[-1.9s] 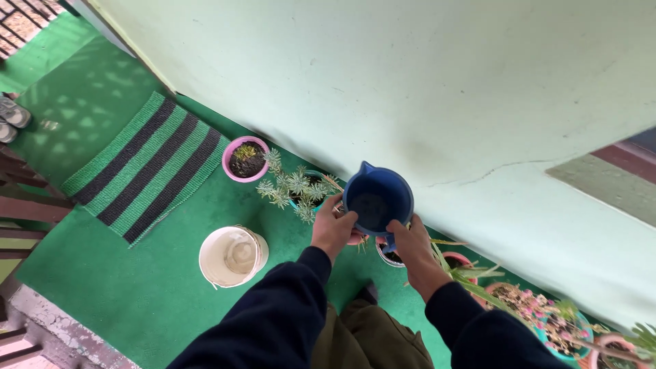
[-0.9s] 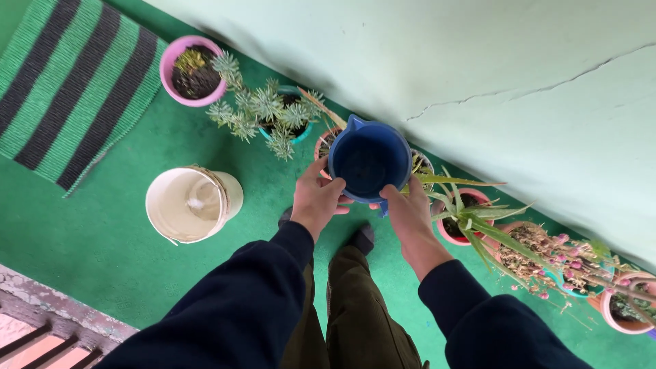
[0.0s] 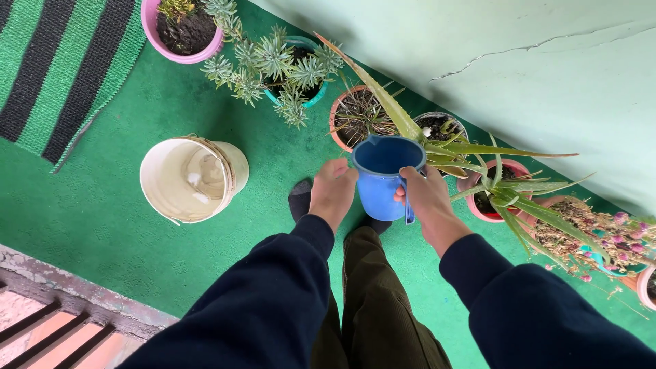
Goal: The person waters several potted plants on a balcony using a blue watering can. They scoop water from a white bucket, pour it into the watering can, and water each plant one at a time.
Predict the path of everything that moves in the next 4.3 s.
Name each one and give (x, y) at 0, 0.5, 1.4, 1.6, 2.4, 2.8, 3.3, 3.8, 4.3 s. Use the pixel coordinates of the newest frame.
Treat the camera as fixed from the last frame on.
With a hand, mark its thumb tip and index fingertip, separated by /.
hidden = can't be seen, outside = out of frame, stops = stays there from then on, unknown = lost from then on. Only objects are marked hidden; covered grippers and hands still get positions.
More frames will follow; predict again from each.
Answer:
blue plastic jug: (387, 176) (391, 167) (386, 152) (389, 153) (403, 166) (397, 163) (393, 153) stops
left hand: (357, 174)/(345, 162) (355, 182)/(350, 173) (350, 168)/(349, 163) (349, 167)/(348, 163) (336, 189)/(356, 176) (340, 190)/(357, 187) (371, 165)/(360, 142) (377, 160)/(362, 140) (375, 155)/(360, 137)
right hand: (404, 170)/(409, 171) (405, 150)/(404, 158) (401, 125)/(397, 141) (404, 130)/(401, 142) (418, 162)/(435, 160) (412, 146)/(428, 148) (407, 136)/(422, 141) (407, 128)/(426, 134) (405, 123)/(423, 130)

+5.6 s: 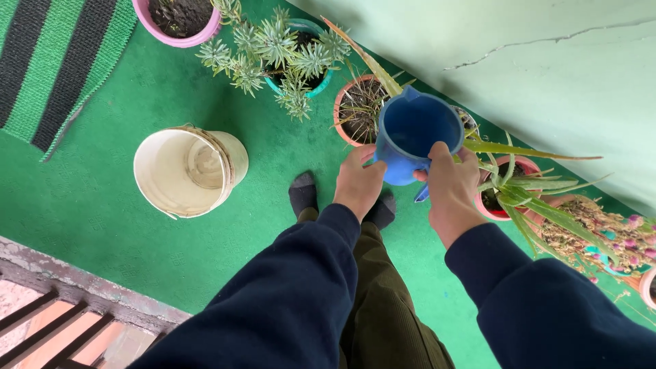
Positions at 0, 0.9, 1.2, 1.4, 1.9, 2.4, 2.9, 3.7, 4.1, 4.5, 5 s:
blue plastic jug: (416, 137) (398, 157) (381, 148) (372, 141) (362, 132) (353, 126) (348, 124) (365, 133) (378, 155) (395, 177) (410, 180)
left hand: (382, 165)/(373, 148) (372, 177)/(365, 161) (359, 173)/(352, 158) (349, 170)/(344, 156) (340, 157)/(336, 145) (332, 148)/(329, 138) (332, 144)/(328, 135) (338, 151)/(334, 142) (352, 163)/(345, 150) (374, 175)/(364, 161) (384, 187)/(374, 171)
right hand: (434, 156)/(452, 148) (416, 149)/(417, 151) (401, 134)/(401, 142) (392, 126)/(390, 138) (382, 112)/(380, 129) (374, 103)/(371, 119) (373, 95)/(368, 112) (378, 141)/(376, 149) (391, 165)/(389, 172) (407, 177)/(404, 181) (427, 167)/(426, 174)

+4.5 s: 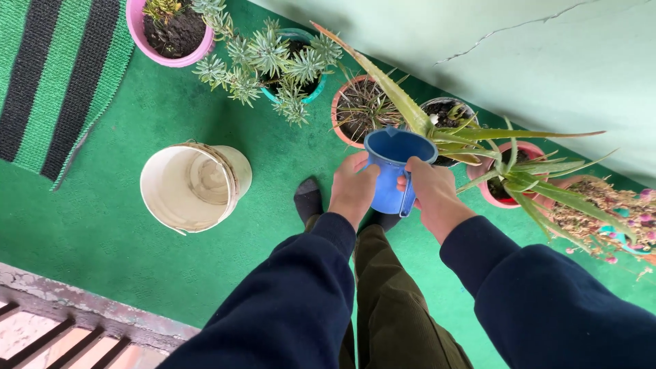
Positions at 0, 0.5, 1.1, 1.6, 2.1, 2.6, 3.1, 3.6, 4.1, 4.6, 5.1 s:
blue plastic jug: (398, 169) (414, 171) (407, 165) (409, 160) (410, 161) (430, 153) (441, 141) (451, 114) (447, 100) stops
left hand: (377, 168)/(366, 156) (388, 179)/(376, 165) (376, 186)/(366, 171) (370, 186)/(362, 172) (372, 184)/(365, 170) (383, 183)/(376, 169) (393, 167)/(384, 154) (396, 116)/(391, 100) (393, 96)/(389, 80) (394, 88)/(383, 73) (398, 83)/(386, 70)
right hand: (410, 168)/(407, 173) (429, 156)/(429, 163) (429, 136)/(431, 142) (431, 127)/(433, 132) (430, 152)/(429, 162) (445, 180)/(444, 181) (468, 146)/(468, 146) (482, 118)/(485, 117) (476, 100)/(483, 101) stops

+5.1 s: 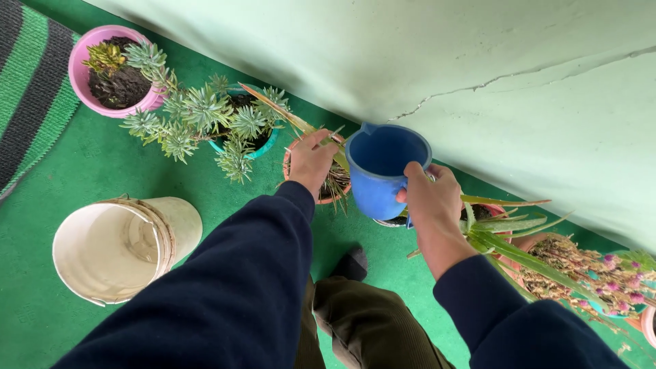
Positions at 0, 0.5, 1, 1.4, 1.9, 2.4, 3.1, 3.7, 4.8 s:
blue plastic jug: (386, 169) (379, 182) (380, 172) (377, 166) (370, 158) (376, 155) (333, 182) (271, 210) (272, 184)
left hand: (337, 148)/(328, 133) (337, 159)/(331, 145) (335, 164)/(329, 148) (335, 164)/(328, 149) (334, 162)/(328, 147) (336, 154)/(331, 140) (280, 174)/(291, 171) (225, 197)/(238, 195) (242, 170)/(242, 166)
right hand: (412, 173)/(425, 168) (403, 169)/(415, 163) (397, 148)/(412, 138) (388, 142)/(401, 128) (373, 136)/(388, 119) (402, 144)/(417, 129) (359, 189)/(378, 171) (290, 217)/(311, 211) (281, 183)/(293, 185)

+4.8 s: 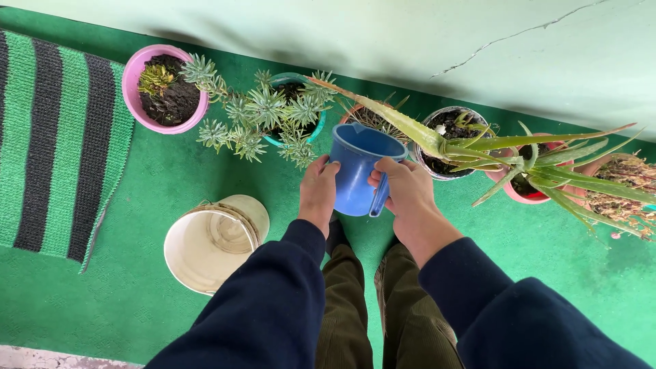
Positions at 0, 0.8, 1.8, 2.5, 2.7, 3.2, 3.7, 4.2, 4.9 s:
blue plastic jug: (365, 168) (364, 157) (361, 158) (364, 174) (365, 158) (369, 170) (394, 198) (417, 198) (438, 200)
left hand: (338, 161)/(327, 157) (345, 154)/(328, 147) (340, 152)/(326, 146) (338, 163)/(327, 160) (339, 158)/(328, 154) (337, 161)/(328, 159) (355, 175)/(345, 173) (377, 190)/(366, 185) (406, 202)/(382, 194)
right hand: (378, 166)/(382, 165) (379, 145)/(383, 153) (377, 141)/(380, 151) (381, 161)/(382, 167) (383, 138)/(382, 148) (384, 171)/(390, 170) (407, 195)/(412, 191) (430, 170)/(426, 175) (457, 235)/(476, 202)

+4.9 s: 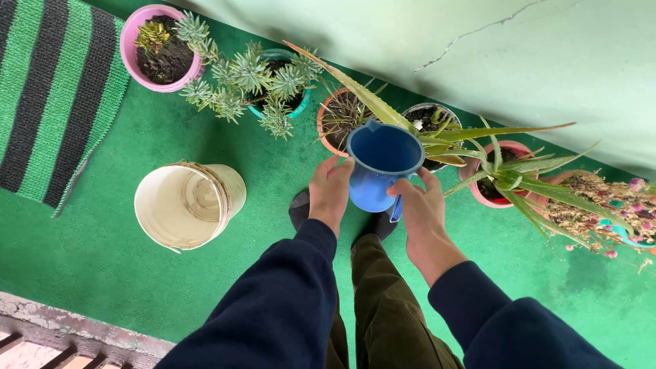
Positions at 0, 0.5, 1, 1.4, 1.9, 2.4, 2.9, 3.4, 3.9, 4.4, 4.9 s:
blue plastic jug: (383, 164) (422, 179) (473, 199) (465, 201) (429, 197) (369, 193) (356, 167) (337, 140) (318, 127) (318, 116) (317, 113)
left hand: (352, 161)/(338, 159) (397, 176)/(383, 167) (444, 203)/(425, 186) (438, 212)/(421, 192) (401, 208)/(387, 189) (343, 208)/(332, 190) (326, 185)/(317, 170) (307, 150)/(302, 136) (292, 114)/(287, 111) (299, 123)/(296, 117) (303, 123)/(298, 117)
right hand: (391, 193)/(419, 172) (436, 214)/(458, 191) (491, 243)/(505, 218) (484, 247)/(499, 219) (445, 242)/(466, 212) (384, 237)/(410, 201) (372, 208)/(399, 175) (340, 179)/(374, 157) (317, 145)/(349, 144) (334, 111)/(332, 119) (342, 100)/(341, 109)

